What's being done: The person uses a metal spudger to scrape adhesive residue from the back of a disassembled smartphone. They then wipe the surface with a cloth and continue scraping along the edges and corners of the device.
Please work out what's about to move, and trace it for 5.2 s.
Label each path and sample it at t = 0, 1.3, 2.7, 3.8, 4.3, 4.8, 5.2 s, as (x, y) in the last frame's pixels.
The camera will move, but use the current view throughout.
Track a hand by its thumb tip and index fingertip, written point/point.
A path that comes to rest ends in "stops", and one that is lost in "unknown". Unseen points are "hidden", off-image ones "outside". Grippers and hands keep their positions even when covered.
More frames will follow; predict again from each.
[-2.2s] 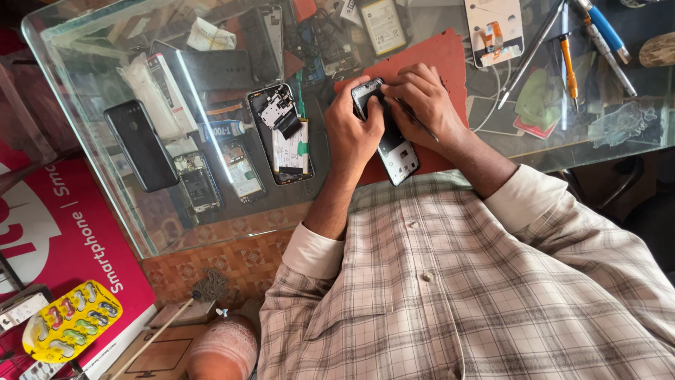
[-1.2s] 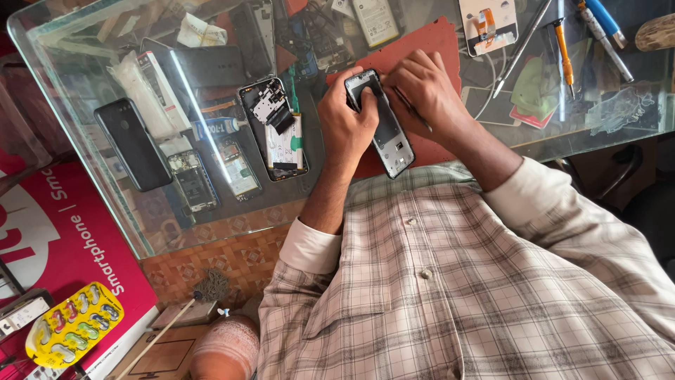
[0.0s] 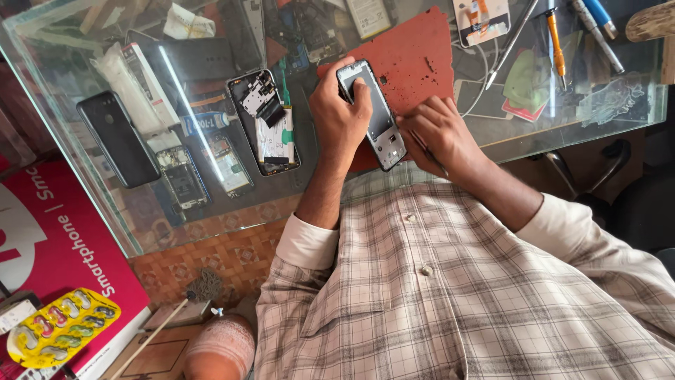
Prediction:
smartphone frame: (372, 115) (374, 124) (383, 130) stops
black metal tweezers (spudger): (426, 151) (461, 129) (453, 131) (464, 152) (458, 149) (461, 150) (455, 134)
left hand: (358, 79)/(351, 59) (375, 128)/(335, 85) (385, 132)/(362, 104) (387, 134)/(363, 113) stops
right hand: (410, 143)/(408, 134) (443, 117)/(446, 107) (434, 116)/(435, 112) (444, 141)/(442, 133) (439, 135)/(437, 126) (437, 132)/(436, 127) (432, 118)/(436, 117)

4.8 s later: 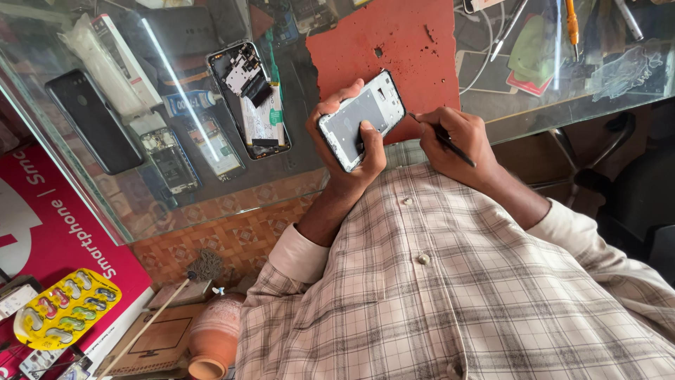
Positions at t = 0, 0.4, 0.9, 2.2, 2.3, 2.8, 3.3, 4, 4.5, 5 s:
smartphone frame: (362, 120) (362, 119) (362, 119) (334, 68) (336, 67) (352, 84) (356, 89) (362, 96) stops
black metal tweezers (spudger): (445, 140) (438, 124) (437, 119) (435, 104) (424, 97) (413, 95) (413, 100) (396, 75) (420, 103) (415, 115)
left hand: (366, 123)/(338, 103) (365, 121)/(337, 101) (365, 120)/(337, 99) (325, 61)/(318, 20) (327, 61)/(321, 20) (346, 68)/(348, 32) (350, 70)/(356, 39) (357, 76)/(363, 57) (353, 74)/(361, 45) (355, 73)/(364, 48)
right hand: (420, 121)/(420, 116) (414, 107)/(418, 105) (410, 100)/(417, 101) (404, 88)/(404, 83) (395, 83)/(398, 79) (388, 85)/(390, 80) (387, 84)/(387, 80) (365, 62)/(363, 52) (396, 89)/(397, 90) (385, 87)/(381, 79)

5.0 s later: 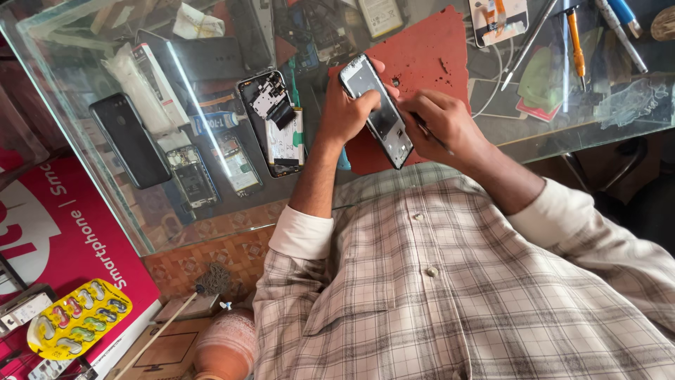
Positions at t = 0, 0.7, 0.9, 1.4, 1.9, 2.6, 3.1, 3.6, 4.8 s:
smartphone frame: (377, 112) (378, 110) (379, 111) (376, 109) (375, 110) (376, 114) (375, 111) (374, 110) (364, 121)
black metal tweezers (spudger): (427, 131) (434, 141) (420, 115) (448, 165) (444, 157) (409, 100) (432, 121) (436, 139) (462, 134)
left hand: (371, 92)/(380, 70) (372, 91)/(381, 70) (377, 93)/(385, 69) (372, 95)/(382, 66) (370, 96)/(380, 69) (374, 96)/(382, 82) (370, 95)/(379, 71) (370, 96)/(379, 69) (367, 120)/(339, 92)
right hand: (399, 105)/(395, 97) (403, 120)/(401, 112) (400, 112)/(400, 103) (421, 145)/(419, 136) (420, 146)/(420, 140) (391, 91)/(390, 83) (398, 105)/(398, 99) (409, 125)/(409, 116) (445, 127)/(452, 111)

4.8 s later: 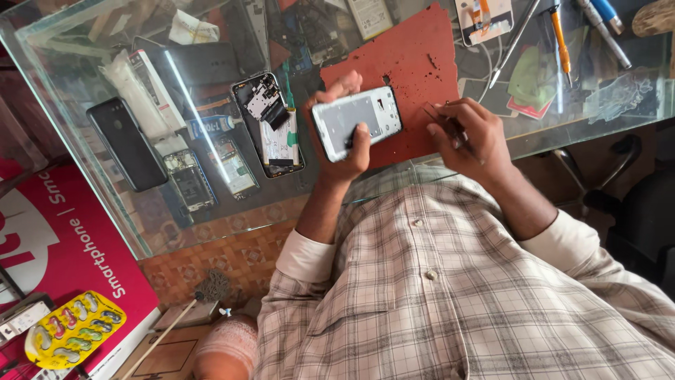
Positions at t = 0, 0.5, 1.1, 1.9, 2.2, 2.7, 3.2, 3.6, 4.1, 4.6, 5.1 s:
smartphone frame: (358, 123) (360, 133) (361, 136) (363, 137) (365, 137) (369, 138) (355, 112) (336, 87) (382, 124) stops
black metal tweezers (spudger): (454, 134) (424, 120) (427, 121) (431, 127) (436, 139) (440, 155) (430, 117) (417, 123) (425, 143) (413, 112) (417, 108)
left hand: (361, 122)/(333, 95) (366, 136)/(339, 118) (367, 136)/(339, 118) (370, 136)/(341, 119) (370, 136)/(342, 120) (373, 139)/(349, 128) (354, 113)/(332, 84) (319, 69)/(274, 51) (377, 97)/(363, 71) (375, 97)/(366, 83) (377, 91)/(368, 79)
right hand: (437, 128)/(444, 112) (402, 104)/(404, 97) (405, 107)/(406, 101) (404, 112)/(410, 108) (407, 124)/(413, 120) (420, 142)/(426, 137) (407, 104)/(412, 99) (398, 110)/(404, 108) (403, 126)/(411, 123) (391, 93)/(393, 84) (394, 96)/(398, 90)

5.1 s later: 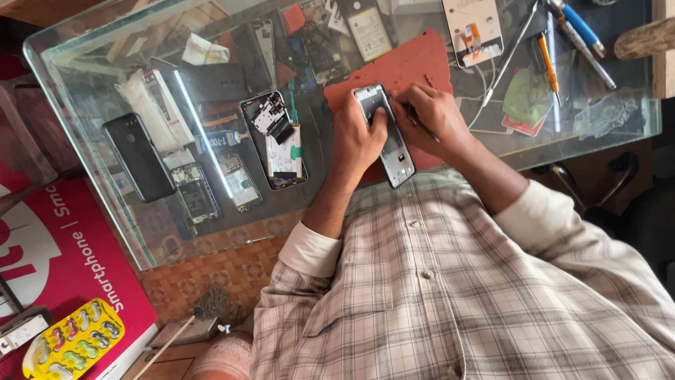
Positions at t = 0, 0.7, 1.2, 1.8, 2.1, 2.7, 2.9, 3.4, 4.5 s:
smartphone frame: (384, 135) (382, 128) (381, 125) (381, 128) (381, 127) (364, 140) (365, 138) (389, 125) (391, 121)
black metal tweezers (spudger): (419, 122) (441, 167) (433, 170) (430, 162) (442, 188) (381, 128) (391, 121) (453, 111) (419, 131)
left hand: (381, 107)/(372, 96) (377, 102)/(368, 95) (376, 100)/(369, 94) (377, 100)/(369, 90) (376, 100)/(368, 87) (359, 116)/(350, 103) (361, 113)/(351, 100) (386, 100)/(377, 91) (388, 94)/(379, 79)
right hand: (397, 112)/(401, 106) (410, 155)/(418, 151) (410, 148)/(417, 147) (404, 136)/(411, 135) (416, 162)/(424, 162) (369, 119)/(370, 108) (376, 108)/(380, 101) (440, 102)/(444, 94) (415, 132)/(427, 127)

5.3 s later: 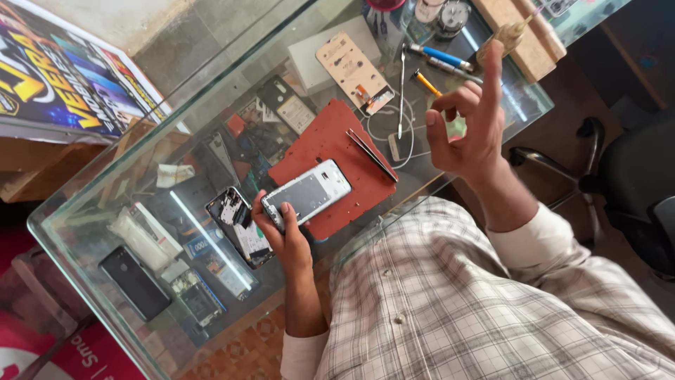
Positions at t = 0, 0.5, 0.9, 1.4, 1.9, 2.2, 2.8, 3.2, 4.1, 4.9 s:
smartphone frame: (307, 194) (313, 196) (319, 190) (309, 182) (312, 187) (311, 187) (312, 186) (311, 188) (310, 180) (308, 181)
crusty needle-tip squeeze bottle: (503, 41) (503, 41) (500, 54) (389, 139) (343, 149) (342, 146) (343, 147) (353, 130) (328, 129) (327, 129)
left hand: (285, 205)/(268, 193) (302, 211)/(283, 206) (314, 203)/(309, 197) (322, 201)/(314, 206) (323, 205)/(301, 185) (324, 206)/(302, 187) (325, 206)/(303, 188) (318, 194)/(289, 174) (322, 197)/(284, 165) (322, 196)/(282, 165)
right hand: (415, 119)/(427, 110) (496, 71)/(548, 46) (491, 62)/(514, 38) (387, 152)/(382, 123) (343, 159)/(340, 134) (343, 157)/(341, 133) (343, 155)/(342, 135) (349, 136)/(352, 114) (321, 133)/(328, 114) (319, 132)/(327, 113)

